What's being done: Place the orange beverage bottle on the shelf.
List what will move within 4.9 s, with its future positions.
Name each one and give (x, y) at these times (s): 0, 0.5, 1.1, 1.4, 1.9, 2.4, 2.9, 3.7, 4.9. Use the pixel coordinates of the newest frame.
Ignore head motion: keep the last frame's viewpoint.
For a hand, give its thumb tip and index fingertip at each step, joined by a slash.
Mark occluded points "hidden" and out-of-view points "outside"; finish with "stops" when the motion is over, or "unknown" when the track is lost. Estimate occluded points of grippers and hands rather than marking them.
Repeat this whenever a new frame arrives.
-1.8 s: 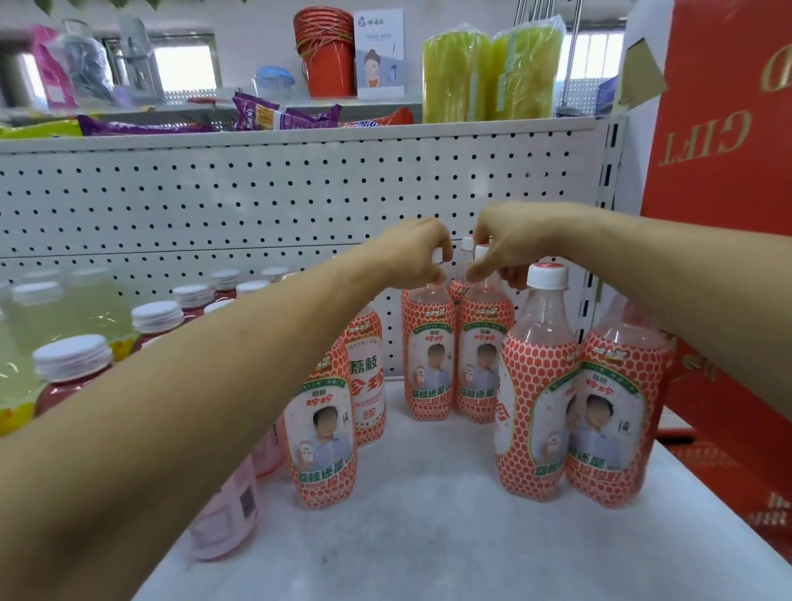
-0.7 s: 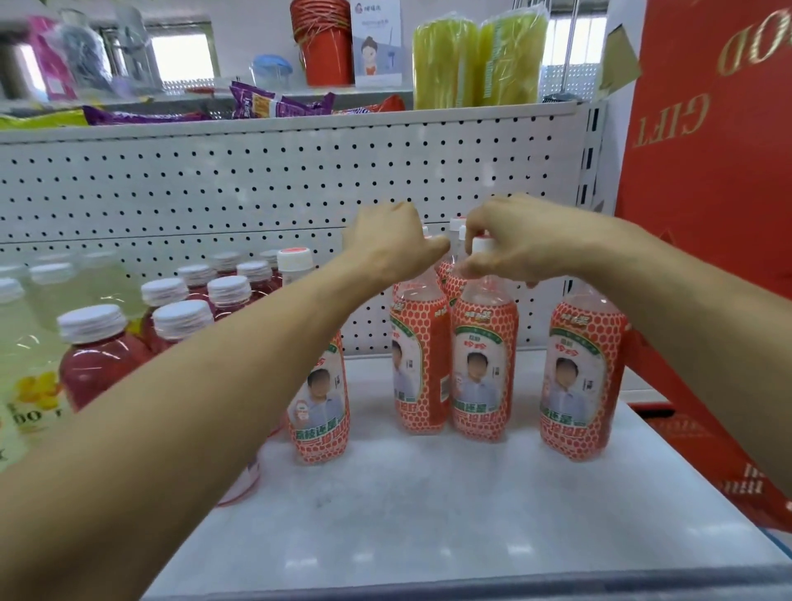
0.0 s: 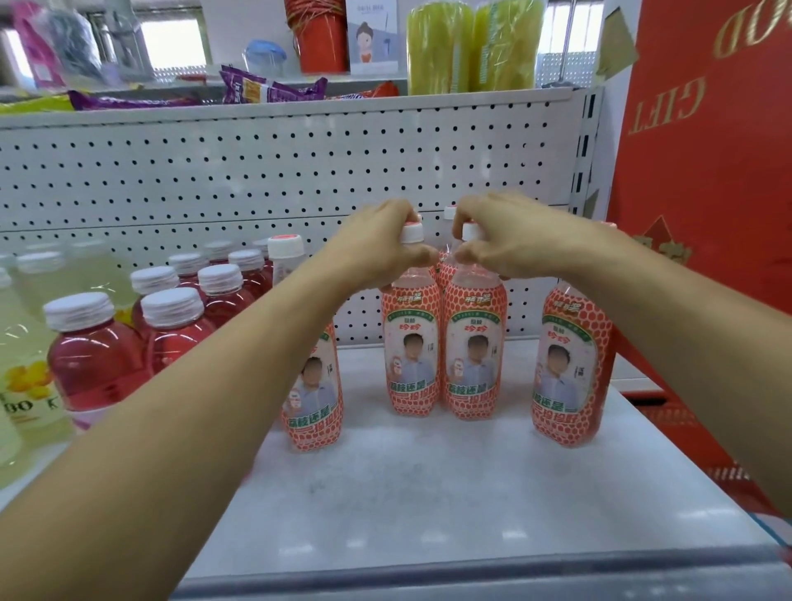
orange-patterned lychee drink bottle: (311, 369) (311, 369) (408, 377) (412, 362) (421, 354) stops
orange-patterned lychee drink bottle: (573, 353) (573, 353) (505, 374) (493, 361) (492, 353) (490, 351) (485, 357) stops
red drink bottle with pink label: (101, 378) (101, 378) (101, 378) (101, 378) (101, 378) (101, 378) (101, 378) (117, 383) (165, 387)
red drink bottle with pink label: (186, 359) (186, 359) (186, 359) (186, 359) (186, 359) (186, 359) (186, 359) (197, 379) (225, 382)
left hand: (441, 249)/(417, 231) (337, 276)/(289, 220) (446, 324)/(413, 291) (461, 407)/(405, 329) (470, 403)/(410, 320) (447, 422)/(407, 341) (287, 447)/(213, 356) (160, 445)/(158, 354) (210, 256)/(208, 279)
right hand: (448, 250)/(452, 234) (528, 290)/(603, 221) (469, 363)/(506, 303) (456, 406)/(492, 322) (456, 394)/(494, 317) (470, 399)/(504, 344) (393, 399)/(452, 315) (189, 437)/(225, 348) (221, 258)/(239, 269)

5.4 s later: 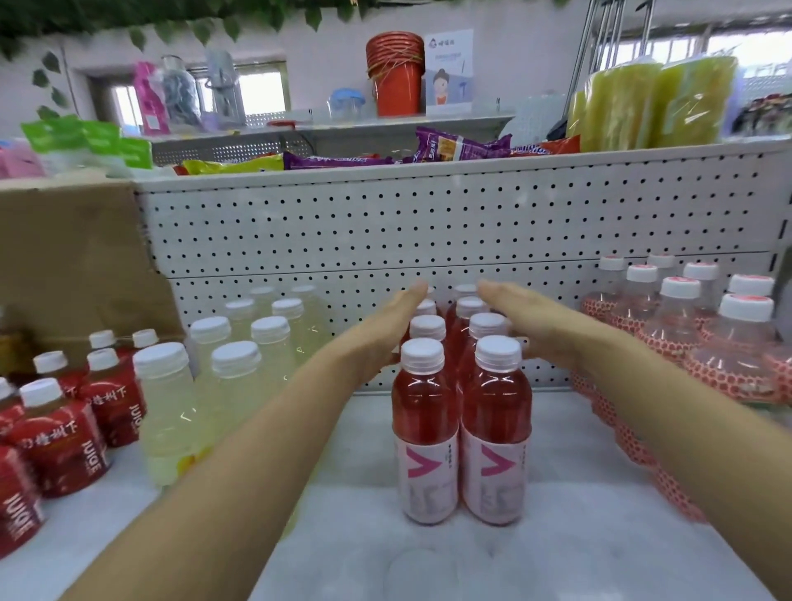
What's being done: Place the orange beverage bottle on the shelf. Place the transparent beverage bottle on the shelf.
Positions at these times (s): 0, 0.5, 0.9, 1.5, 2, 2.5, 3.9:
pale yellow C100 bottle: (176, 434) (176, 434) (176, 434) (192, 443) (202, 428) (191, 425) (191, 425)
pale yellow C100 bottle: (241, 421) (241, 421) (241, 421) (256, 445) (265, 429) (246, 430) (246, 430)
left hand: (434, 279)/(442, 304) (457, 473)/(429, 377) (415, 510)/(352, 418) (203, 497)/(186, 411) (207, 483)/(208, 411) (188, 284)/(200, 274) (186, 302)/(214, 308)
right hand: (474, 282)/(465, 297) (485, 466)/(499, 380) (481, 448)/(538, 384) (226, 500)/(257, 404) (237, 481)/(276, 404) (263, 274)/(290, 261) (223, 298)/(247, 296)

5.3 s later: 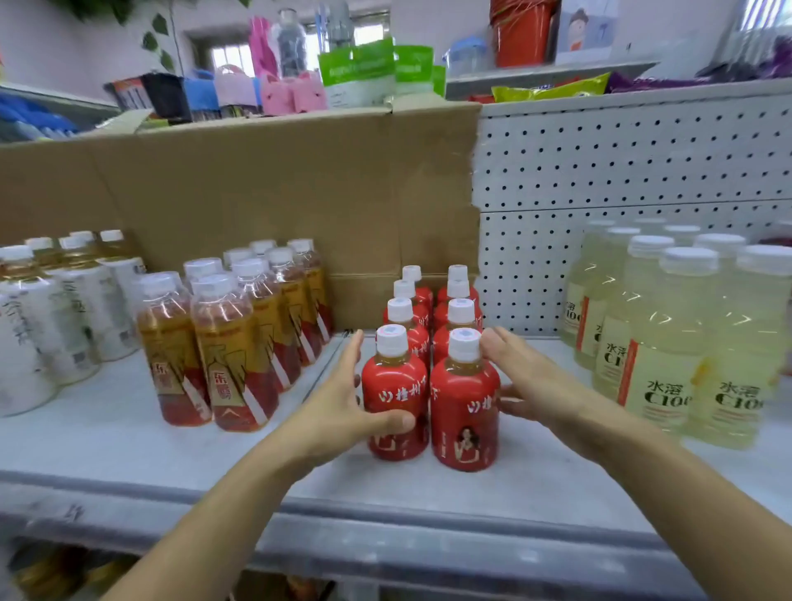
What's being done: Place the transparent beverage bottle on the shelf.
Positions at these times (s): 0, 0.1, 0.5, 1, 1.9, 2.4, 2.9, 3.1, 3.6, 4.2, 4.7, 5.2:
small red hawthorn juice bottle: (464, 403) (464, 403) (463, 398) (463, 398) (460, 390) (460, 386) (457, 387) stops
amber energy drink bottle: (174, 353) (174, 353) (174, 353) (174, 353) (174, 353) (174, 353) (174, 353) (174, 353) (174, 353) (191, 352) (212, 351) (204, 348)
left hand: (419, 423)/(372, 330) (413, 426)/(394, 342) (379, 286)/(364, 272) (418, 294)/(412, 296) (405, 345)/(411, 312) (405, 342)/(409, 310) (401, 341)/(407, 308) (400, 341)/(408, 309) (389, 397)/(373, 321) (189, 396)/(185, 317) (200, 392)/(203, 315) (200, 386)/(193, 321)
right hand: (479, 326)/(464, 330) (474, 324)/(446, 333) (473, 274)/(482, 265) (448, 295)/(449, 287) (453, 349)/(439, 324) (452, 346)/(442, 322) (455, 348)/(435, 327) (444, 347)/(426, 322) (431, 359)/(434, 302) (214, 389)/(222, 316) (228, 387)/(249, 322) (218, 378)/(254, 308)

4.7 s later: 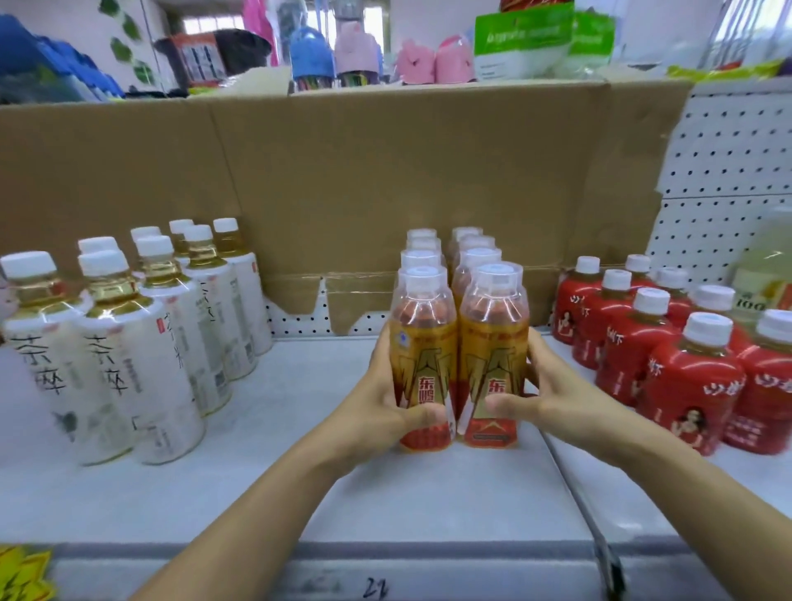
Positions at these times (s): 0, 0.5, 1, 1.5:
white-label tea bottle: (62, 363) (62, 363) (62, 363) (81, 364)
white-label tea bottle: (137, 362) (137, 362) (137, 362) (154, 362)
left hand: (443, 414)/(411, 318) (458, 407)/(433, 327) (290, 458)/(277, 392) (104, 425)/(91, 326)
right hand: (485, 405)/(485, 326) (483, 396)/(502, 308) (346, 399)/(347, 309) (77, 420)/(161, 319)

